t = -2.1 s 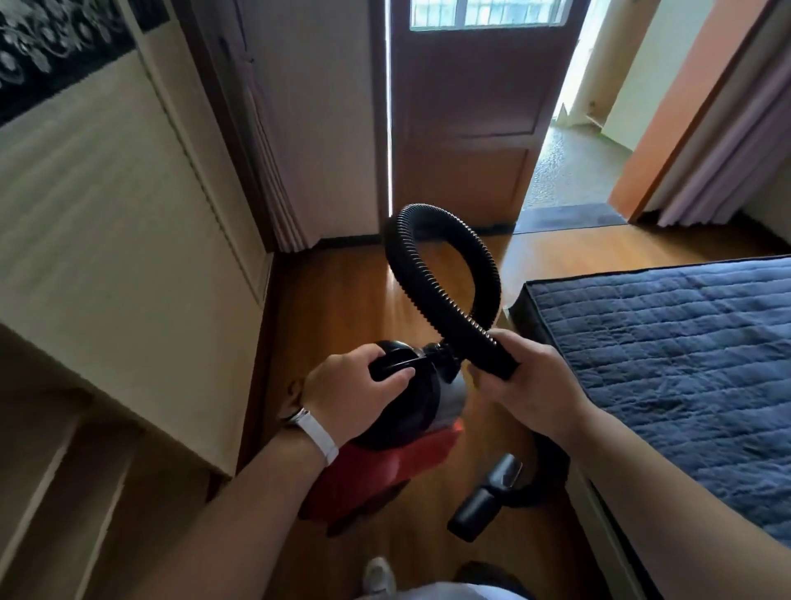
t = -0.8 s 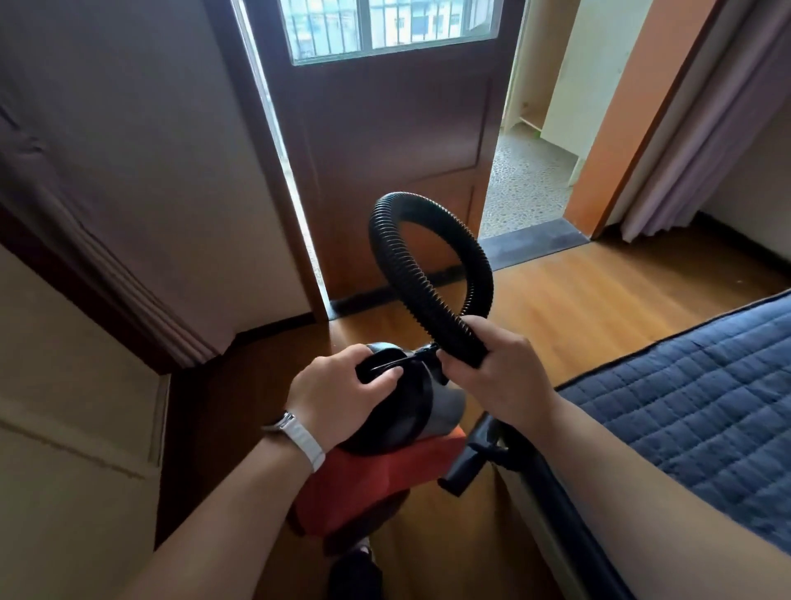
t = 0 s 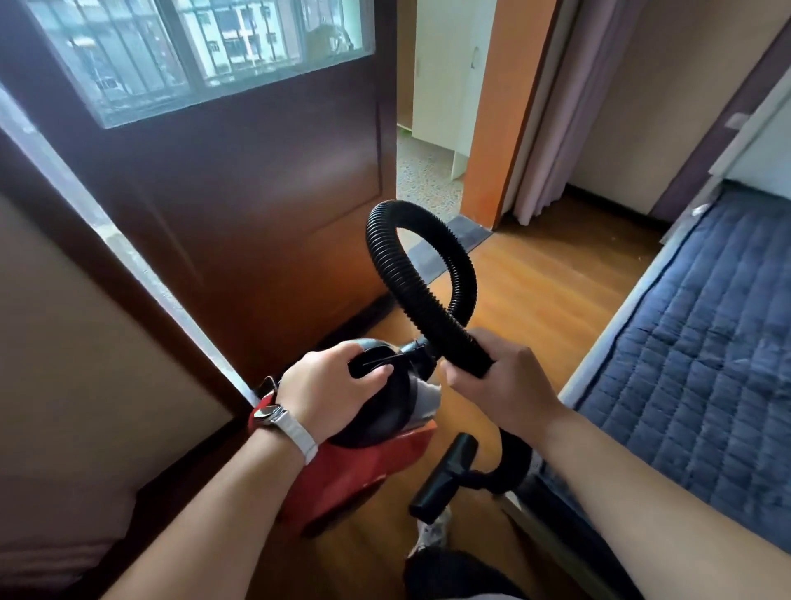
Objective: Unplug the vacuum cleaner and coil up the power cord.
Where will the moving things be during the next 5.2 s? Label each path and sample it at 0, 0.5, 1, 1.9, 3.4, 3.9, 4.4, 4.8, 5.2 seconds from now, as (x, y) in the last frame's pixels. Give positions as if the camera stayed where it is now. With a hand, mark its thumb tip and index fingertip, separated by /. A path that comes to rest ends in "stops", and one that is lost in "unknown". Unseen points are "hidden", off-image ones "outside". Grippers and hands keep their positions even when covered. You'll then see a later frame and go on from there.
red and black vacuum cleaner: (358, 448) (410, 294) (450, 208) (514, 131) (626, 94) (635, 117) (621, 167) (605, 200) (595, 215)
black ribbed vacuum hose: (402, 282) (444, 188) (492, 132) (568, 90) (670, 61) (667, 88) (642, 142) (623, 173) (611, 190)
left hand: (389, 358)/(367, 349) (432, 246)/(414, 249) (473, 179)/(459, 184) (540, 121)/(532, 126) (645, 89)/(638, 93) (650, 113)/(641, 117) (633, 161)/(628, 163) (615, 193)/(611, 195) (605, 208)/(600, 209)
right hand: (450, 365)/(463, 369) (473, 252)/(475, 244) (508, 186)/(511, 179) (567, 125)/(572, 121) (675, 84)/(677, 83) (675, 110)/(680, 109) (658, 158)/(664, 154) (632, 186)/(637, 185) (613, 202)/(619, 202)

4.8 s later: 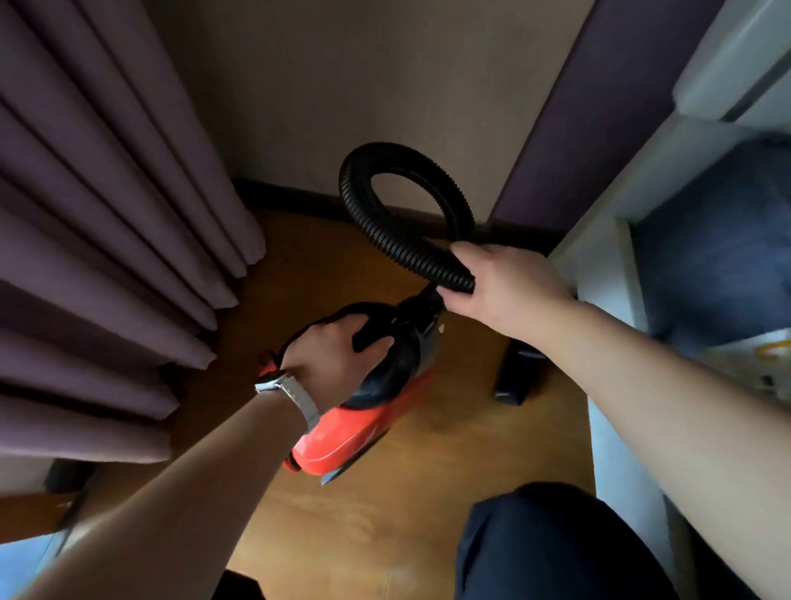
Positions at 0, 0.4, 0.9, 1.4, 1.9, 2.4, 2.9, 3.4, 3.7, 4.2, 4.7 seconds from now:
red and black vacuum cleaner: (356, 408) (351, 432) (352, 438) (345, 440) (338, 435) (332, 431) (329, 436) (327, 442) (324, 453) (339, 456) (336, 467)
black ribbed vacuum hose: (377, 225) (368, 269) (363, 273) (361, 283) (364, 290) stops
black power cord: hidden (278, 372) (278, 372) (278, 372) (250, 387) (286, 357) (212, 420) (230, 424) (227, 417) (257, 439) (230, 477)
left hand: (387, 332)/(373, 329) (378, 365)/(365, 354) (379, 375)/(369, 359) (365, 382)/(358, 365) (329, 337)/(328, 344) (250, 355)/(248, 359) (152, 479)/(157, 482) (220, 472)/(204, 429) (276, 480)/(278, 445) (261, 464)/(253, 428) (241, 444)/(218, 453)
right hand: (439, 286)/(454, 266) (395, 316)/(413, 300) (376, 330)/(396, 318) (370, 350)/(379, 295) (350, 350)/(349, 322) (334, 375)/(332, 353) (316, 434)/(328, 412) (317, 437)/(339, 407) (317, 439)/(342, 405) (337, 435)/(367, 402) (334, 442)/(372, 411)

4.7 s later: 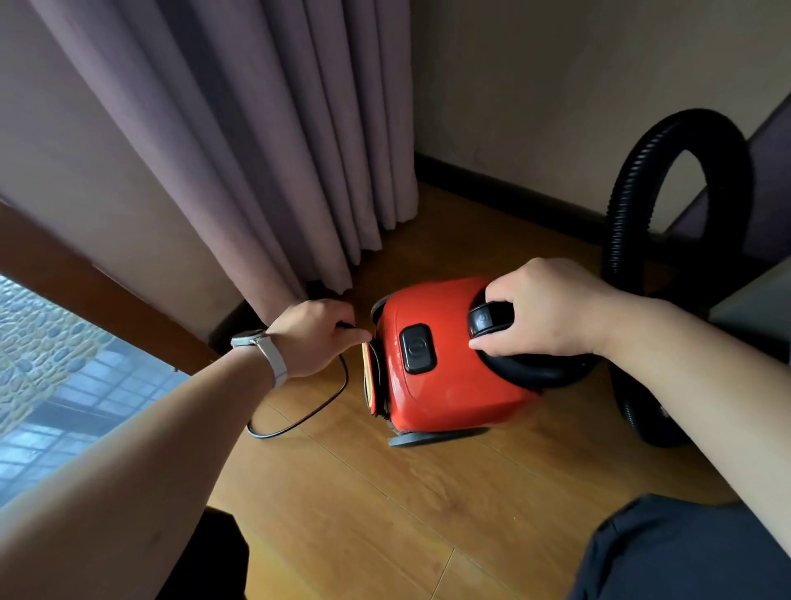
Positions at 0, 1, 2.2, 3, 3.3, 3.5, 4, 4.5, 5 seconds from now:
red and black vacuum cleaner: (463, 361) (485, 328) (473, 361) (482, 344) (480, 337) (487, 327) (503, 309) (473, 335) (470, 353)
black power cord: (341, 377) (348, 399) (293, 409) (301, 381) (300, 395) (365, 363) (341, 422) (341, 361) (314, 361)
left hand: (370, 332)/(348, 336) (370, 366)/(365, 377) (388, 356)/(376, 337) (359, 298)/(360, 313) (355, 320)/(362, 332) (351, 355)/(366, 362) (404, 360)/(390, 366) (380, 315)/(372, 308) (346, 317)/(349, 324)
right hand: (468, 338)/(515, 322) (492, 293)/(543, 289) (475, 336)/(525, 316) (502, 320)/(548, 304) (498, 305)/(542, 294) (496, 292)/(551, 286) (513, 277)/(562, 276) (478, 316)/(524, 302) (487, 329)/(531, 311)

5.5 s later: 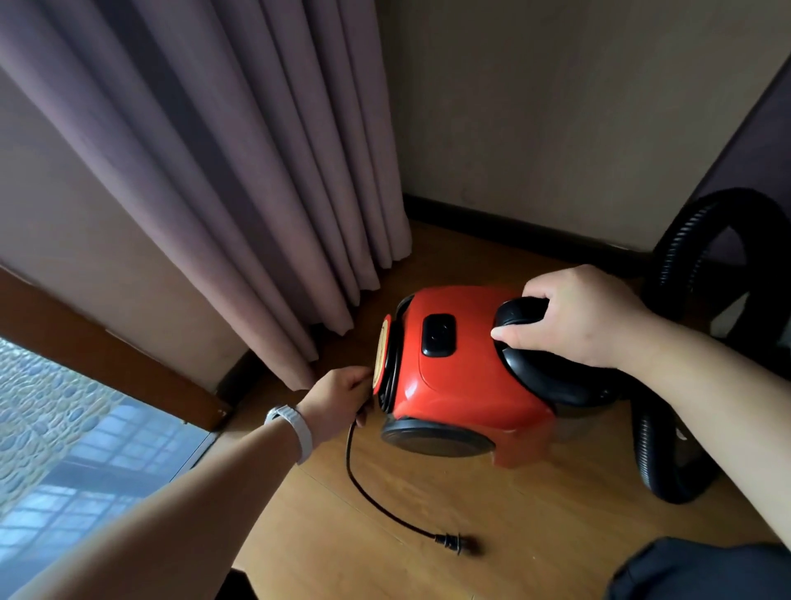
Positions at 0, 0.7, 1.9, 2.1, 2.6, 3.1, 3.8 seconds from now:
red and black vacuum cleaner: (482, 365) (493, 361) (474, 383) (474, 389) (473, 384) (486, 368) (479, 390)
black power cord: (351, 458) (301, 461) (307, 416) (312, 421) (318, 425) (374, 420) (412, 438)
left hand: (368, 386)/(376, 401) (390, 387)/(378, 399) (355, 343)/(365, 341) (354, 361)/(366, 361) (359, 372)/(369, 376) (382, 411)/(387, 414) (406, 461)/(407, 472)
right hand: (492, 331)/(546, 325) (498, 333)/(545, 325) (485, 361)/(523, 344) (484, 362)/(525, 345) (484, 355)/(526, 340) (491, 333)/(543, 325) (468, 374)/(497, 363)

